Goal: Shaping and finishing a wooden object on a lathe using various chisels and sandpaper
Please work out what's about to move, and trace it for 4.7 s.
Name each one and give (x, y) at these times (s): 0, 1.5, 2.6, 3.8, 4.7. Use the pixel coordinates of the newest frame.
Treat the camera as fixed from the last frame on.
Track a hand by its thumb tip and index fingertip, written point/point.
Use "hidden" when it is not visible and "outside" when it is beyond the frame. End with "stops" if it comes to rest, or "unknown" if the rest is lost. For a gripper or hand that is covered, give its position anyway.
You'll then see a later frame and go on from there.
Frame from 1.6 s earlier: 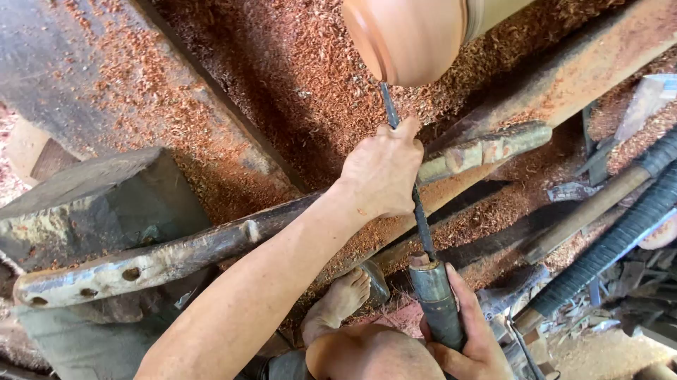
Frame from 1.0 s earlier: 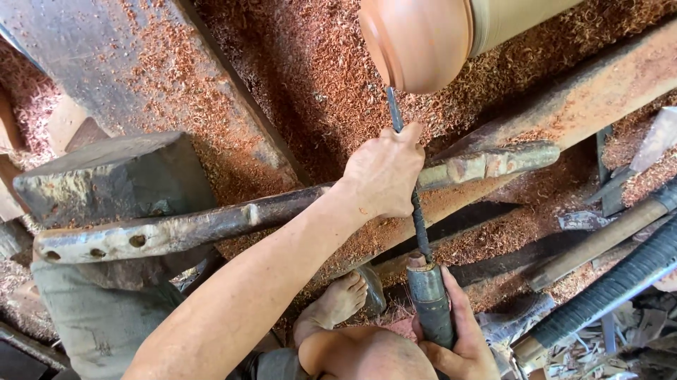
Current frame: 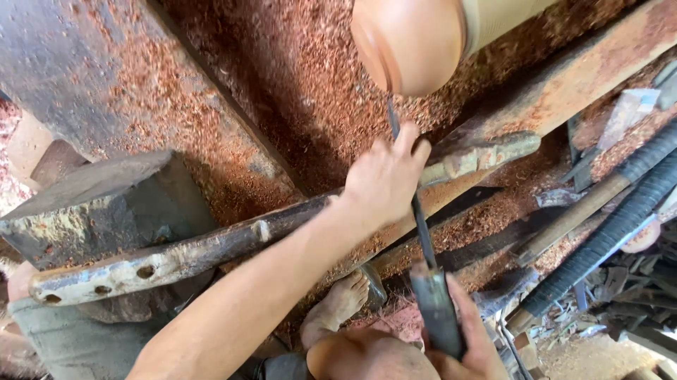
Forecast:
left hand: (395, 180)/(418, 147) (395, 172)/(404, 152) (396, 170)/(409, 150) (401, 170)/(409, 152) (405, 167)/(414, 145)

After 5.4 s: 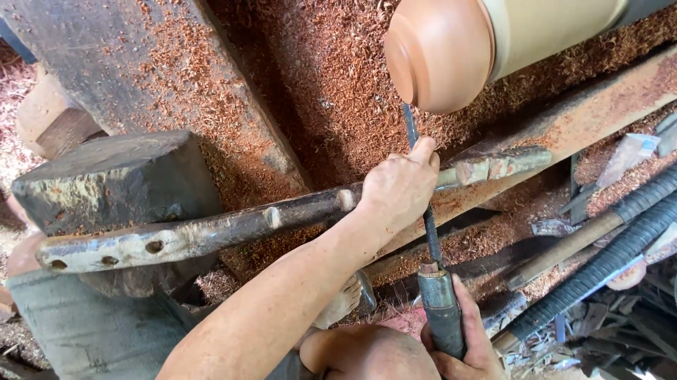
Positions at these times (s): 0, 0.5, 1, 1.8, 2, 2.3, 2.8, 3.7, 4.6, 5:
long turning chisel with dark wrapped handle: (435, 275) (434, 275) (430, 277) (453, 308) (451, 299) (432, 294) (447, 298) (452, 279) (456, 273) (453, 274)
wooden tool rest bar with holes and pegs: (300, 210) (300, 210) (300, 210) (300, 210) (300, 210) (300, 210) (312, 216) (312, 226) stops
left hand: (414, 175)/(421, 166) (413, 179)/(419, 165) (413, 176)/(424, 164) (410, 160)/(393, 111) (430, 124)/(382, 31) (421, 117)/(396, 30) (326, 240)/(265, 235) (421, 197)/(426, 167) (428, 205)/(427, 168) (428, 205)/(428, 167)
right hand: (426, 357)/(452, 277) (429, 355)/(451, 275) (419, 360)/(449, 281) (466, 359)/(468, 320) (477, 337)/(464, 317) (469, 346)/(449, 310) (473, 324)/(454, 308) (463, 322)/(455, 286) (463, 350)/(466, 286) (467, 343)/(466, 290)

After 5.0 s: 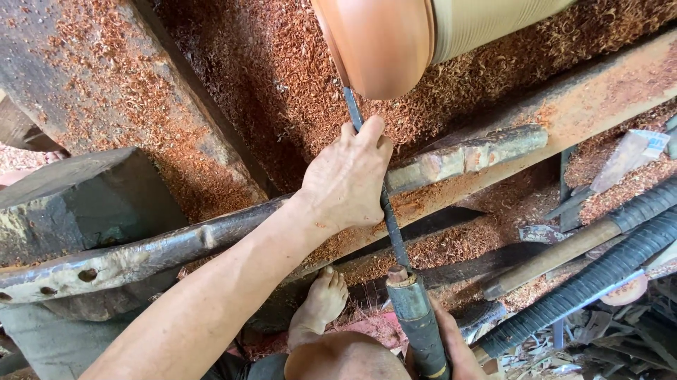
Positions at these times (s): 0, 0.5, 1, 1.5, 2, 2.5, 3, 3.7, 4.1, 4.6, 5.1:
long turning chisel with dark wrapped handle: (406, 283) (405, 283) (408, 285) (418, 293) (425, 288) (418, 279) (412, 279) (408, 286) (438, 299) (423, 301) (426, 309)
left hand: (376, 205)/(378, 160) (378, 204)/(379, 160) (381, 205)/(383, 156) (377, 206)/(383, 158) (383, 205)/(387, 162) (388, 198)/(386, 156) (383, 199)/(386, 156) (380, 201)/(388, 155) (335, 181)/(373, 124) (359, 78)/outside (347, 168)/(362, 105)
right hand: (420, 360)/(430, 298) (421, 364)/(433, 300) (450, 336)/(438, 301) (453, 340)/(456, 311) (460, 319)/(452, 305) (463, 313)/(434, 290) (421, 365)/(441, 295) (424, 349)/(440, 303) (464, 330)/(460, 318) (441, 351)/(446, 314) (417, 362)/(436, 315)

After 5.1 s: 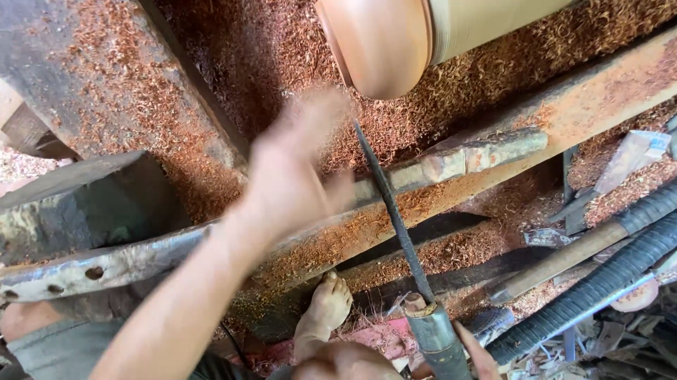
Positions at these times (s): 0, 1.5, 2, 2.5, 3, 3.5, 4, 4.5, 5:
long turning chisel with dark wrapped handle: (427, 313) (393, 284) (397, 283) (390, 283) (431, 310) (422, 294) (420, 289) stops
left hand: (344, 165)/(357, 102) (355, 182)/(372, 145) (356, 187)/(371, 150) (356, 182)/(371, 147) (371, 176)/(382, 159) (373, 167)/(380, 150) stops
right hand: (420, 367)/(438, 319) (410, 354)/(410, 305) (432, 303)/(394, 346) (399, 367)/(421, 298) (462, 335)/(430, 342) (455, 328)/(435, 330) (446, 372)/(453, 319) (434, 372)/(451, 316) (445, 344)/(439, 324)

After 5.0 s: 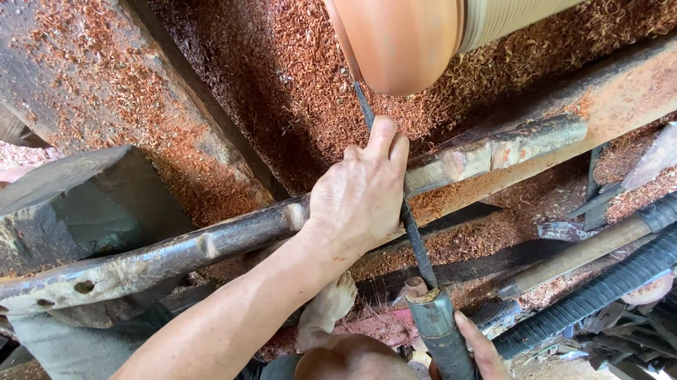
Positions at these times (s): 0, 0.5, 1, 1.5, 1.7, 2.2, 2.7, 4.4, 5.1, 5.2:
long turning chisel with dark wrapped handle: (428, 298) (428, 296) (428, 294) (428, 294) (428, 294) (426, 296) (427, 298) hidden outside outside
left hand: (384, 170)/(393, 157) (383, 172)/(392, 155) (383, 173)/(394, 154) (382, 171)/(394, 151) (382, 173)/(394, 153) (384, 181)/(395, 152) (379, 193)/(402, 148) (429, 138)/(414, 81) outside outside
right hand: (452, 345)/(446, 322) (451, 368)/(458, 312) (440, 371)/(459, 312) (442, 365)/(458, 312) (453, 358)/(458, 312) (444, 371)/(464, 319) (442, 378)/(470, 327) unknown

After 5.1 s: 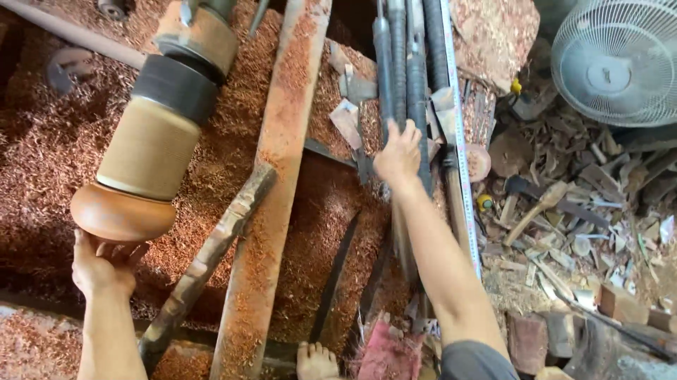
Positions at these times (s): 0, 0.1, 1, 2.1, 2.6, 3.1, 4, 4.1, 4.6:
long turning chisel with dark wrapped handle: (383, 47) (371, 40) (362, 55) stops
wooden tool rest bar with holes and pegs: (154, 338) (154, 338) (139, 379) (125, 376) (143, 373) (183, 345) stops
flat metal scraper blade: hidden hidden (362, 167) (354, 289) (224, 324) (208, 314) (195, 309) stops
left hand: (74, 234)/(94, 224) (75, 234)/(95, 224) (182, 315)/(167, 315) (162, 358)/(144, 361) (172, 325)/(177, 305) (173, 263)/(191, 260) (167, 250)/(180, 250) (168, 250)/(180, 250) (177, 262)/(183, 252)
right hand: (384, 154)/(388, 117) (370, 160)/(367, 132) (378, 200)/(376, 191) (384, 354)/(361, 335) (267, 356)/(270, 325) (222, 342)/(233, 300) (201, 336)/(212, 302) (203, 336)/(213, 303) (197, 338)/(207, 304)

